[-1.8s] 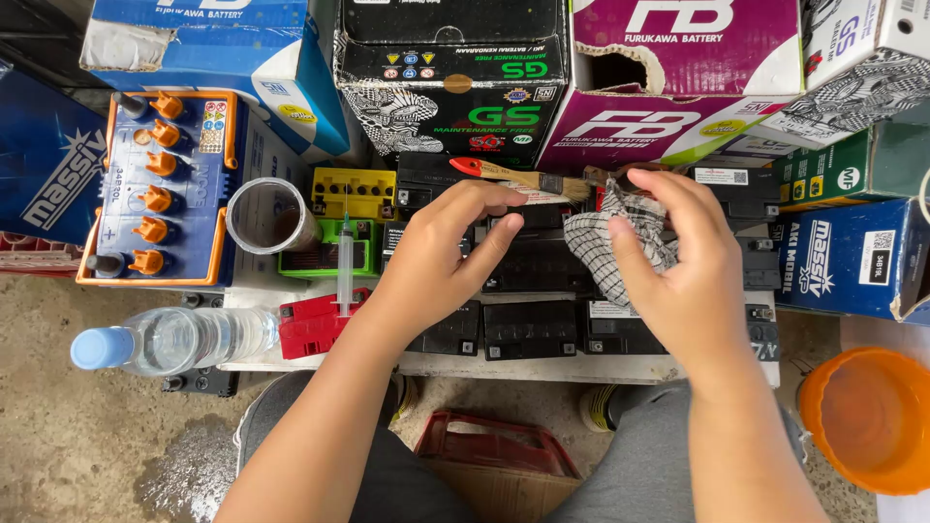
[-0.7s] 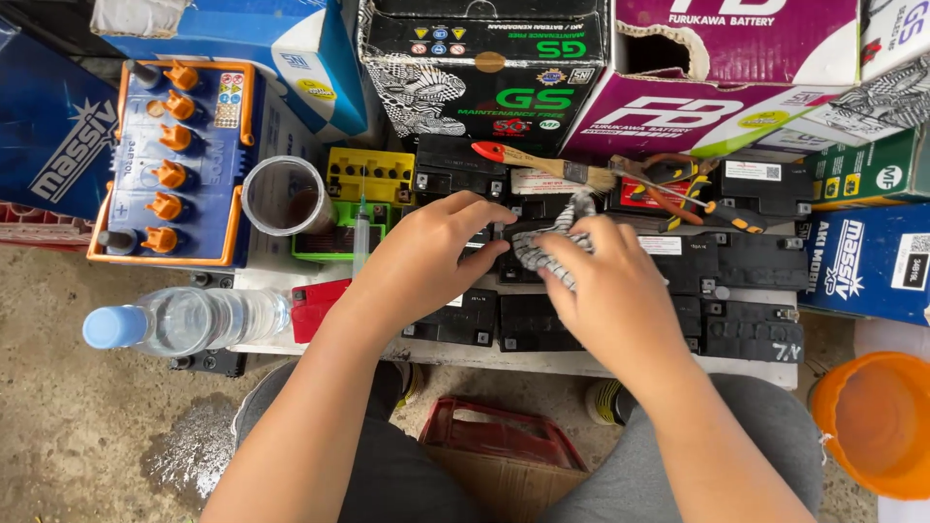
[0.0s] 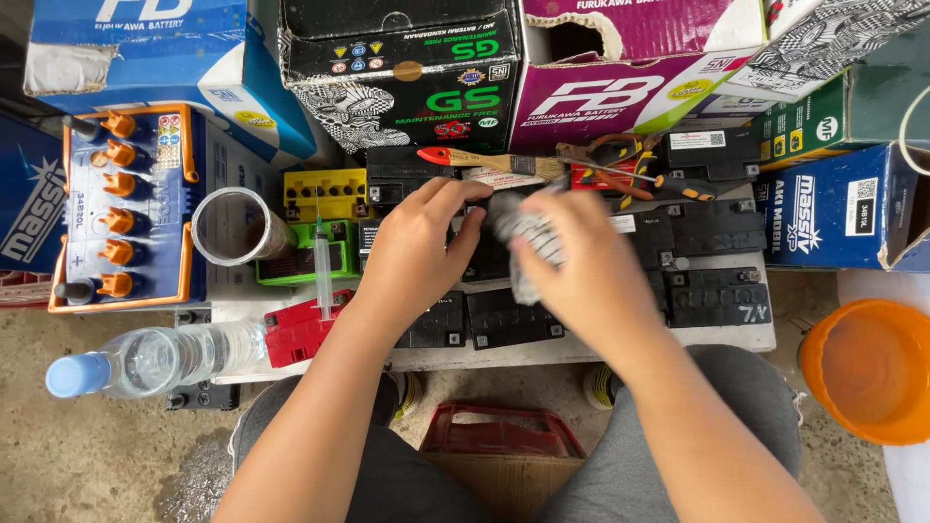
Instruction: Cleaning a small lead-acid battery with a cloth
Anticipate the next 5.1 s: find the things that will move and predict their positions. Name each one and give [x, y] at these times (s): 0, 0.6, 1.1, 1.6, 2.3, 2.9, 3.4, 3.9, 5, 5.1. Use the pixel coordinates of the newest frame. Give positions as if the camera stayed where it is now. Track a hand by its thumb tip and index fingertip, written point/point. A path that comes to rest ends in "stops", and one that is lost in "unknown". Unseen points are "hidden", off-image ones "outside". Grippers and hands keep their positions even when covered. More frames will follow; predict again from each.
checkered cloth: [529, 238] [554, 230] [561, 237] [597, 281] [589, 275] [567, 248] [493, 207] [448, 190] [493, 210] [493, 210]
small black battery marked 7N: [718, 298] [718, 298] [718, 298] [702, 300] [677, 295] [730, 294] [702, 261] [521, 241] [521, 252] [521, 252]
left hand: [475, 213]/[487, 192] [562, 286]/[577, 204] [516, 274]/[560, 231] [554, 292]/[600, 283] [544, 295]/[586, 264] [512, 277]/[561, 220] [445, 227]/[470, 160] [414, 213]/[424, 159] [482, 240]/[463, 188] [484, 240]/[464, 188]
right hand: [522, 244]/[525, 206] [583, 209]/[566, 186] [755, 231]/[749, 195] [705, 322]/[720, 270] [689, 333]/[685, 267] [730, 339]/[737, 271] [696, 316]/[727, 220] [512, 292]/[524, 198] [704, 297]/[675, 290] [700, 298]/[677, 293]

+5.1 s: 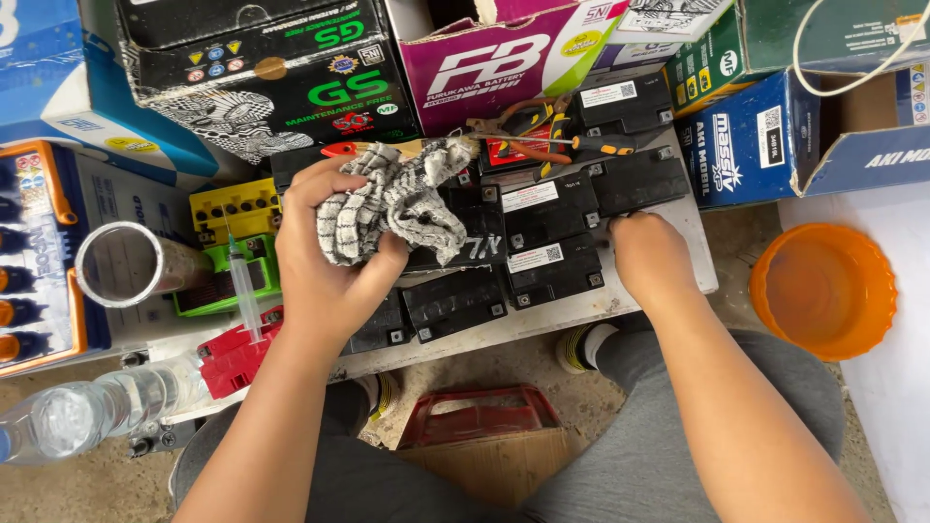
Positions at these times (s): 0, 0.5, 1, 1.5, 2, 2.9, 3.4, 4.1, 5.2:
checkered cloth: [392, 203] [382, 196] [294, 156] [327, 155] [280, 162] [348, 154] [369, 156] [434, 122] [443, 131]
small clear syringe: hidden [618, 206] [521, 159] [447, 166] [287, 122] [342, 149] [284, 153] [294, 159] [303, 163]
left hand: [391, 236]/[355, 186] [386, 225]/[347, 172] [289, 177]/[233, 142] [329, 184]/[280, 126] [325, 187]/[274, 123] [363, 189]/[309, 101] [293, 152]/[287, 127] [302, 178]/[288, 148] [318, 185]/[295, 158]
right hand: [646, 252]/[624, 251] [616, 214]/[608, 190] [521, 172]/[521, 127] [443, 186]/[443, 151] [331, 170]/[314, 105] [402, 185]/[372, 126] [404, 194]/[360, 131] [455, 148]/[469, 72] [478, 143]/[470, 78]

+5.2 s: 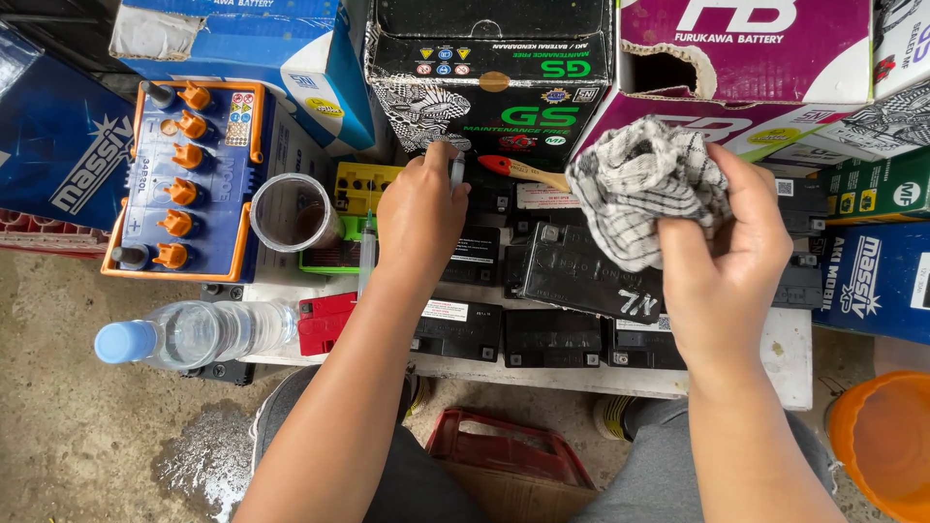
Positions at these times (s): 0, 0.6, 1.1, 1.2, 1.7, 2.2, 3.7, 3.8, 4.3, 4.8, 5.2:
checkered cloth: [644, 189] [608, 247] [609, 284] [592, 273] [586, 279] [541, 255] [553, 270] [563, 289] [652, 251] [659, 282] [659, 300]
small black battery marked 7N: [589, 276] [589, 276] [571, 276] [563, 277] [557, 277] [527, 283] [529, 273] [552, 261] [594, 275] stops
small clear syringe: [458, 167] [462, 189] stops
left hand: [461, 190]/[449, 160] [502, 306]/[547, 175] [549, 326]/[570, 183] [547, 326]/[569, 182] [543, 327]/[565, 179] [523, 312]/[570, 181] [516, 314]/[569, 181] [525, 319]/[566, 182] [542, 322]/[571, 186] [523, 289]/[551, 170] [532, 268]/[555, 204]
right hand: [679, 212]/[694, 150] [619, 274]/[604, 194] [606, 333]/[591, 291] [584, 309]/[573, 265] [590, 318]/[580, 277] [540, 294]/[519, 254] [546, 312]/[522, 272] [560, 334]/[543, 286] [648, 247]/[626, 202] [647, 267]/[652, 226] [636, 273]/[656, 289]

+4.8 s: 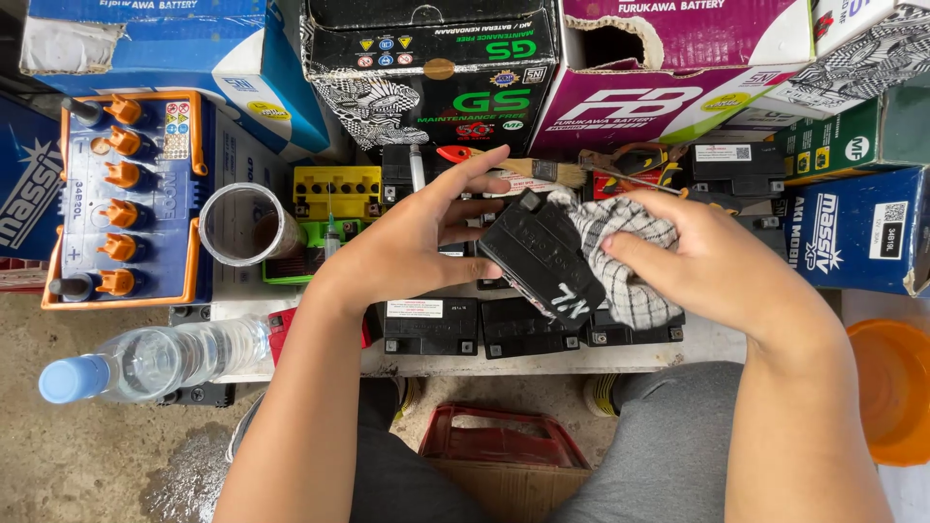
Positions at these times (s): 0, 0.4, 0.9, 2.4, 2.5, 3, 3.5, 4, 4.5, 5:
checkered cloth: [625, 254] [626, 272] [611, 285] [565, 278] [563, 295] [614, 261] [564, 245] [564, 220] [567, 286] [571, 293]
small black battery marked 7N: [543, 259] [542, 257] [538, 258] [525, 250] [533, 241] [538, 259] [528, 269] [531, 263] [530, 250] [533, 247]
left hand: [491, 275]/[506, 152] [497, 253]/[514, 186] [519, 274]/[519, 175] [515, 260]/[523, 171] [514, 260]/[525, 172] [517, 259]/[536, 180] [515, 264]/[518, 155] [518, 262]/[537, 180] [517, 260]/[525, 162] [517, 262]/[526, 159]
right hand: [610, 240]/[614, 200] [601, 248]/[622, 261] [588, 247]/[581, 247] [570, 315]/[549, 256] [577, 347]/[547, 281] [609, 266]/[585, 203] [576, 297]/[551, 229] [578, 246]/[557, 174] [584, 315]/[528, 270] [588, 326]/[534, 281]

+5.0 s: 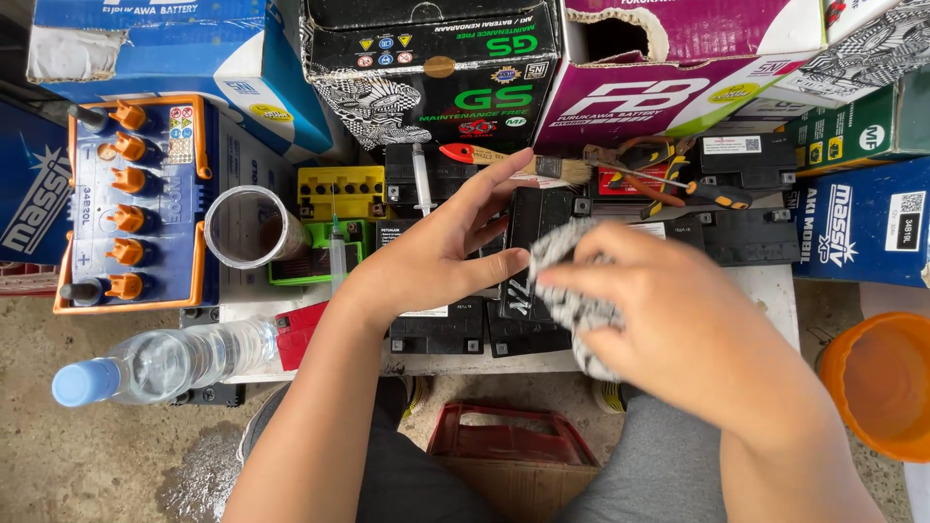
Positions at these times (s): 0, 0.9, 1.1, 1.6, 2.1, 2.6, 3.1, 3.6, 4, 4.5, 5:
checkered cloth: [577, 291] [557, 283] [526, 334] [535, 301] [530, 316] [584, 229] [578, 268] [582, 284] [590, 238] [617, 225] [614, 226]
small black battery marked 7N: [538, 244] [538, 239] [546, 243] [546, 239] [548, 241] [537, 259] [536, 254] [539, 253] [541, 255] [546, 256] [520, 221]
left hand: [521, 260]/[529, 155] [520, 257]/[532, 161] [523, 257]/[540, 173] [519, 253]/[544, 181] [521, 255]/[544, 180] [520, 249]/[540, 178] [523, 249]/[544, 174] [526, 250]/[545, 177] [525, 249]/[541, 173] [540, 338]/[523, 169] [513, 294]/[489, 122]
right hand: [595, 324]/[539, 279] [580, 312]/[543, 257] [562, 398]/[514, 341] [568, 367]/[525, 304] [560, 380]/[515, 315] [584, 237]/[568, 186] [582, 289]/[549, 238] [610, 314]/[550, 264] [587, 249]/[570, 196] [612, 188]/[610, 167] [596, 209]/[596, 166]

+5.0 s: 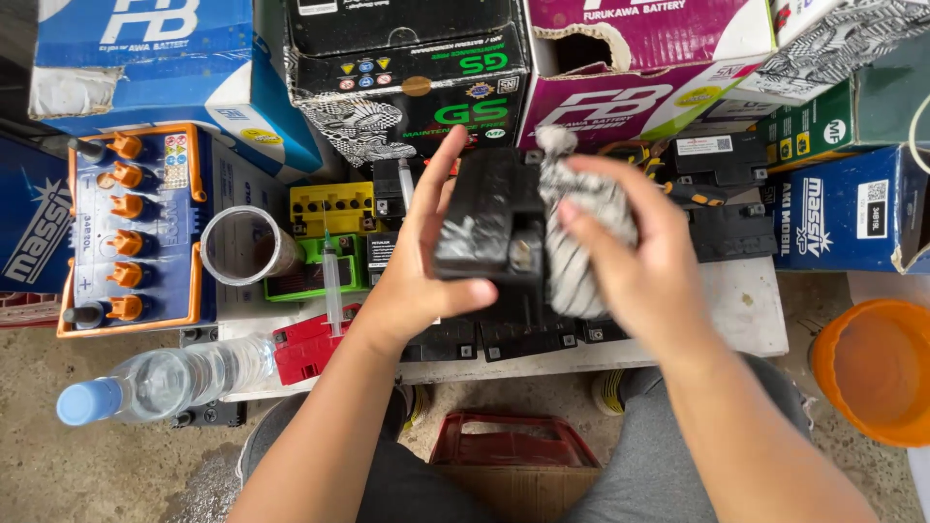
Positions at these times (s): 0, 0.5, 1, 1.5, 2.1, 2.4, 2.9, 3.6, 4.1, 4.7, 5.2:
checkered cloth: [584, 225] [534, 227] [544, 215] [552, 190] [552, 178] [514, 209] [510, 236] [522, 240] [521, 199] [514, 134] [568, 165]
small black battery marked 7N: [494, 225] [431, 242] [451, 252] [463, 255] [470, 254] [459, 261] [462, 266] [470, 269] [450, 238] [516, 237] [499, 252]
left hand: [488, 293]/[461, 134] [351, 236]/[444, 140] [401, 248]/[463, 150] [408, 250]/[468, 156] [425, 246]/[478, 160] [432, 242]/[479, 165] [444, 245]/[487, 169] [457, 256]/[492, 175] [424, 238]/[438, 147] [448, 214]/[488, 164] [420, 220]/[479, 155]
right hand: [565, 210]/[564, 170] [529, 234]/[527, 185] [535, 218]/[535, 176] [550, 198]/[548, 153] [554, 191]/[552, 154] [519, 238]/[514, 196] [512, 269]/[515, 219] [522, 287]/[528, 238] [462, 317]/[522, 146] [559, 255]/[545, 149] [591, 260]/[575, 172]

